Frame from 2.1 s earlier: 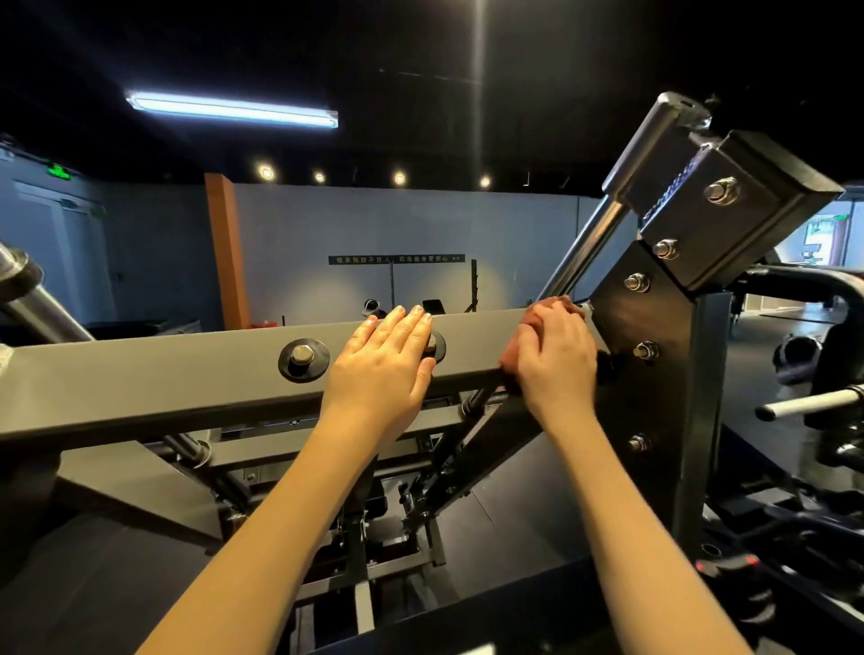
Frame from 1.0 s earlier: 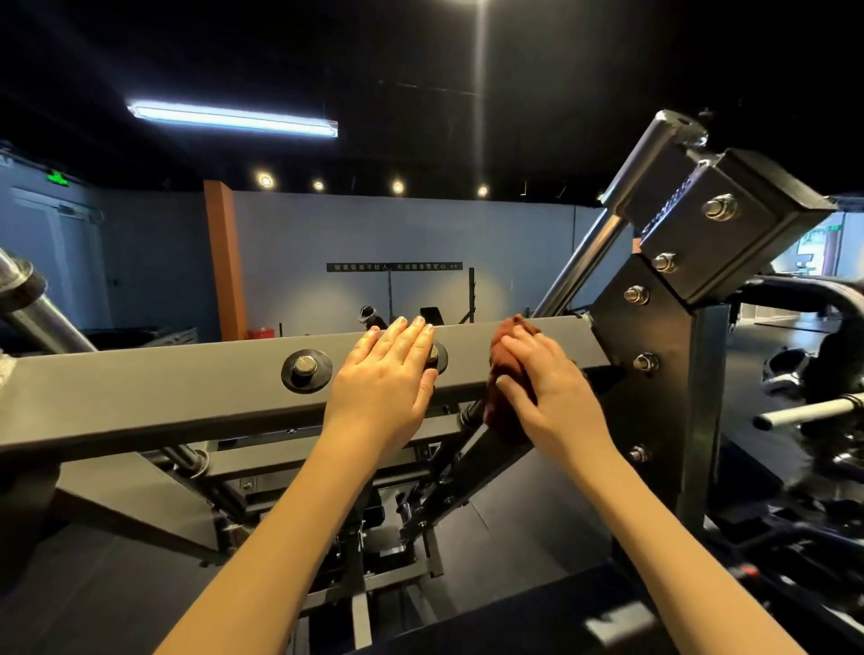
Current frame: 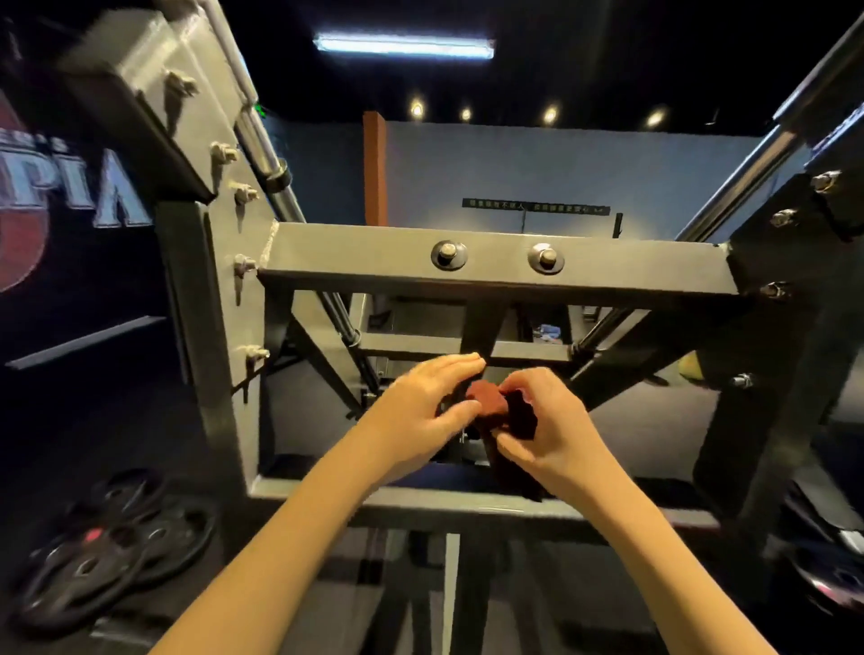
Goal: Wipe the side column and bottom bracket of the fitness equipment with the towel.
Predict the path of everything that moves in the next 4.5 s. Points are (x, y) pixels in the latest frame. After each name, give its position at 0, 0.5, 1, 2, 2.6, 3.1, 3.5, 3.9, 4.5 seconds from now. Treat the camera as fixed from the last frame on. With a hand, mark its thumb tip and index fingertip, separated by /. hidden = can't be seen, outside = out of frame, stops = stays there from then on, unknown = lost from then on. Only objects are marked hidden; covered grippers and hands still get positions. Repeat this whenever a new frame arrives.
reddish-orange towel: (495, 412) (217, 479) (185, 447) (223, 395) (191, 424) (183, 432) (222, 457) (202, 431) (198, 407)
left hand: (479, 402)/(488, 352) (179, 464)/(180, 484) (179, 435)/(177, 441) (211, 410)/(234, 383) (165, 433)/(228, 411) (167, 439)/(204, 413) (213, 454)/(236, 435) (184, 436)/(224, 410) (181, 408)/(228, 388)
right hand: (491, 434)/(495, 392) (264, 477)/(262, 440) (216, 451)/(223, 388) (233, 440)/(234, 407) (232, 442)/(243, 408) (246, 448)/(242, 410) (248, 463)/(244, 412) (217, 430)/(226, 388) (218, 379)/(226, 340)

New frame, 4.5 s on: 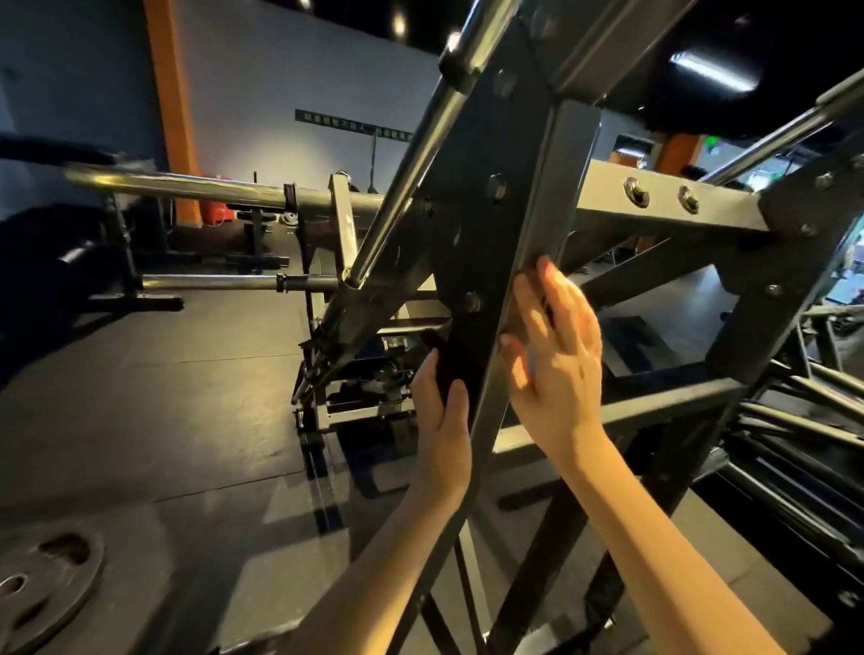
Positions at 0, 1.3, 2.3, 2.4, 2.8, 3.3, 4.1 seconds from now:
reddish-orange towel: (452, 369) (456, 225) (446, 289) (443, 324) (430, 405) (430, 451) (427, 451)
left hand: (476, 371)/(452, 344) (466, 242)/(461, 207) (456, 296)/(449, 264) (456, 335)/(448, 302) (448, 410)/(435, 381) (446, 456)/(434, 427) (443, 456)/(433, 427)
right hand: (512, 331)/(519, 285) (513, 308)/(523, 264) (514, 324)/(531, 265) (507, 343)/(524, 286) (492, 406)/(505, 348) (488, 439)/(495, 382) (477, 446)/(495, 385)

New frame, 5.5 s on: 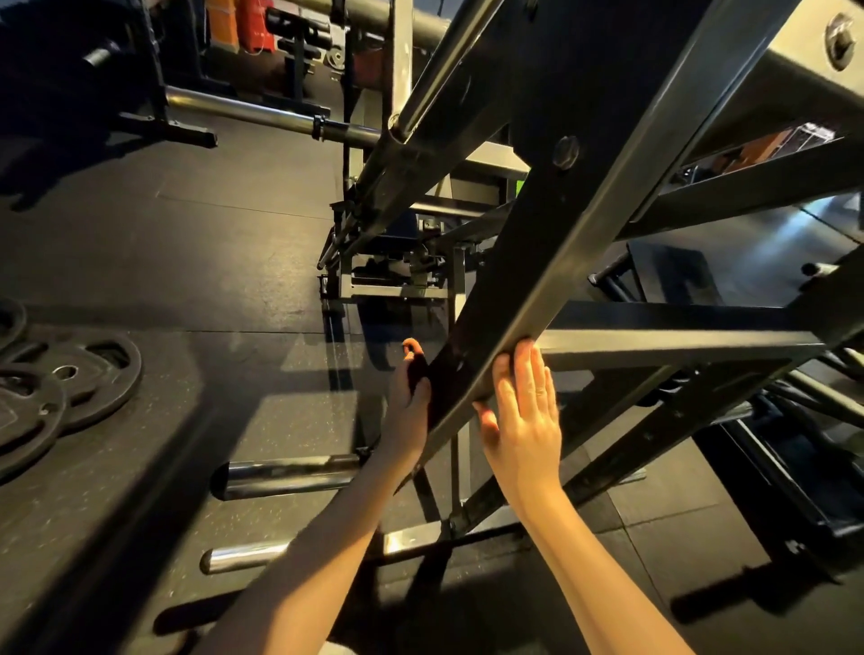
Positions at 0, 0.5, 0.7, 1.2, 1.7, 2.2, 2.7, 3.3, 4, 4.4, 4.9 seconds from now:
reddish-orange towel: (416, 370) (454, 355) (448, 335) (446, 335) (450, 360) (424, 382) (373, 420) (334, 449) (294, 455) (311, 454) (315, 450)
left hand: (438, 369)/(440, 357) (479, 368)/(464, 340) (469, 343)/(451, 319) (460, 346)/(449, 321) (468, 370)/(452, 349) (443, 397)/(430, 374) (382, 442)/(374, 406) (331, 503)/(338, 455) (296, 490)/(297, 457) (317, 491)/(316, 456) (326, 491)/(325, 461)
right hand: (482, 403)/(502, 350) (483, 400)/(499, 358) (482, 400)/(500, 357) (485, 398)/(498, 356) (483, 402)/(500, 355) (483, 404)/(501, 355) (460, 426)/(469, 386) (377, 488)/(376, 435) (388, 495)/(378, 447) (383, 500)/(380, 452) (410, 529)/(400, 482)

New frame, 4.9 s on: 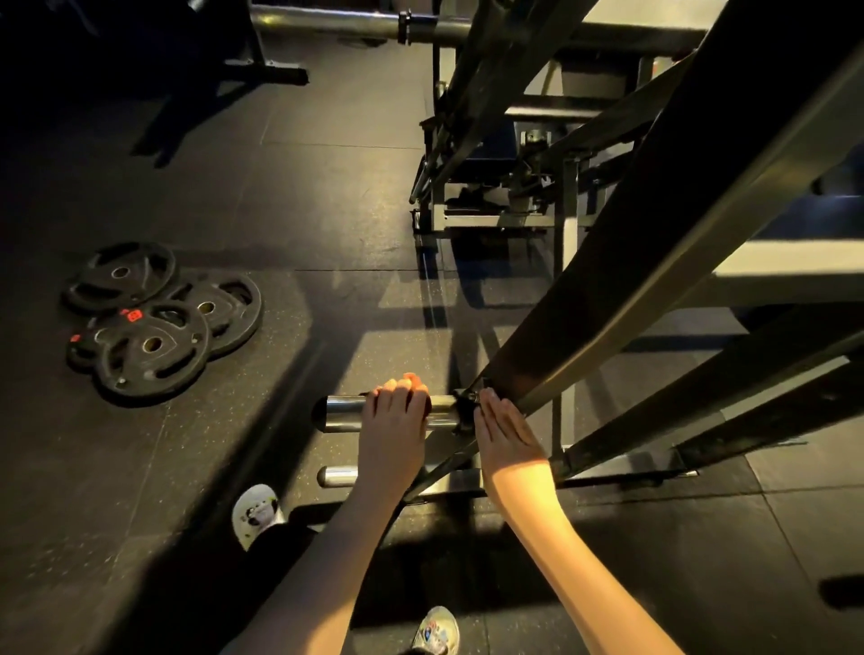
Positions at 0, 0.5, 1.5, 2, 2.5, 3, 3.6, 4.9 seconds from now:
reddish-orange towel: (410, 389) (383, 398) (405, 403) (382, 400) (404, 402) (392, 412) (377, 424) (349, 414)
left hand: (423, 431)/(421, 401) (375, 437)/(383, 397) (330, 434)/(349, 399) (322, 426)/(341, 396) (325, 427)/(339, 394) (331, 420)/(343, 397) (331, 412)/(333, 408) (303, 433)/(318, 400)
right hand: (512, 479)/(501, 428) (469, 450)/(486, 405) (382, 432)/(395, 415) (375, 423)/(390, 395) (394, 422)/(409, 397) (381, 429)/(397, 407) (367, 432)/(382, 417) (344, 426)/(351, 404)

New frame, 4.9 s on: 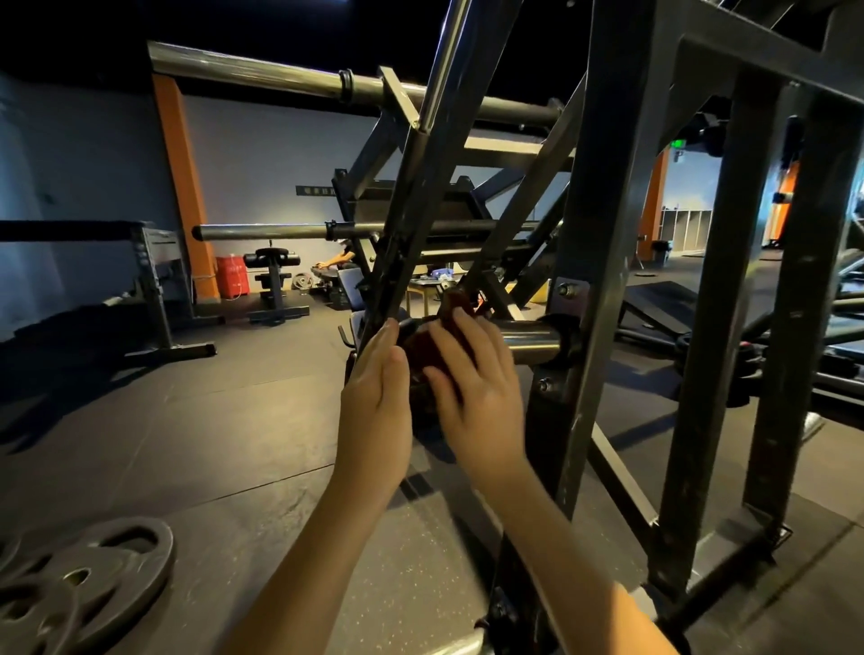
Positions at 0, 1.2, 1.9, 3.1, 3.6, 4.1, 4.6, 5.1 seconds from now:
reddish-orange towel: (439, 338) (456, 622) (440, 639) outside outside (462, 631) outside (429, 652)
left hand: (394, 344)/(397, 312) outside/(390, 643) outside/(362, 649) outside/(359, 653) stops
right hand: (435, 362)/(437, 324) (451, 619)/(448, 604) (441, 629)/(436, 626) outside outside/(429, 638) outside/(443, 637) outside/(410, 654) (430, 644)/(430, 623)

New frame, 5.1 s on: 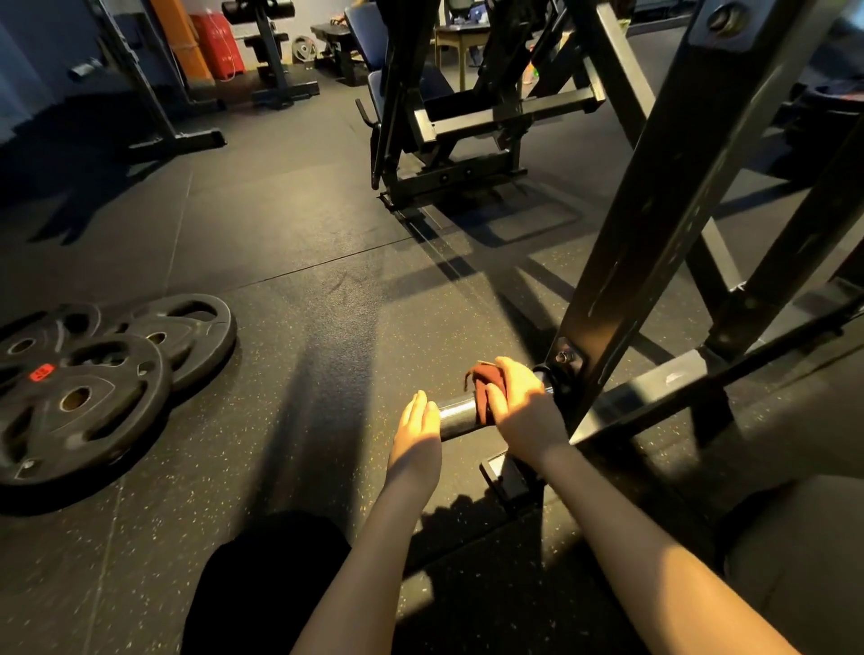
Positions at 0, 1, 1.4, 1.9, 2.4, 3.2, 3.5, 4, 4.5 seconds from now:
reddish-orange towel: (489, 388) (494, 392) (516, 373) (614, 243) (646, 229) (655, 164) (688, 107) (704, 108) (686, 120)
left hand: (429, 402)/(420, 385) (432, 402)/(422, 387) (461, 403)/(450, 385) (607, 284)/(616, 258) (667, 251)/(614, 217) (673, 188)/(635, 149) (704, 132)/(664, 95) (717, 138)/(688, 79) (705, 151)/(672, 94)
right hand: (491, 381)/(489, 366) (494, 392)/(487, 368) (525, 386)/(527, 353) (632, 288)/(622, 247) (673, 264)/(689, 199) (748, 220)/(732, 133) (725, 197)/(778, 93) (711, 207)/(773, 93) (678, 246)/(738, 133)

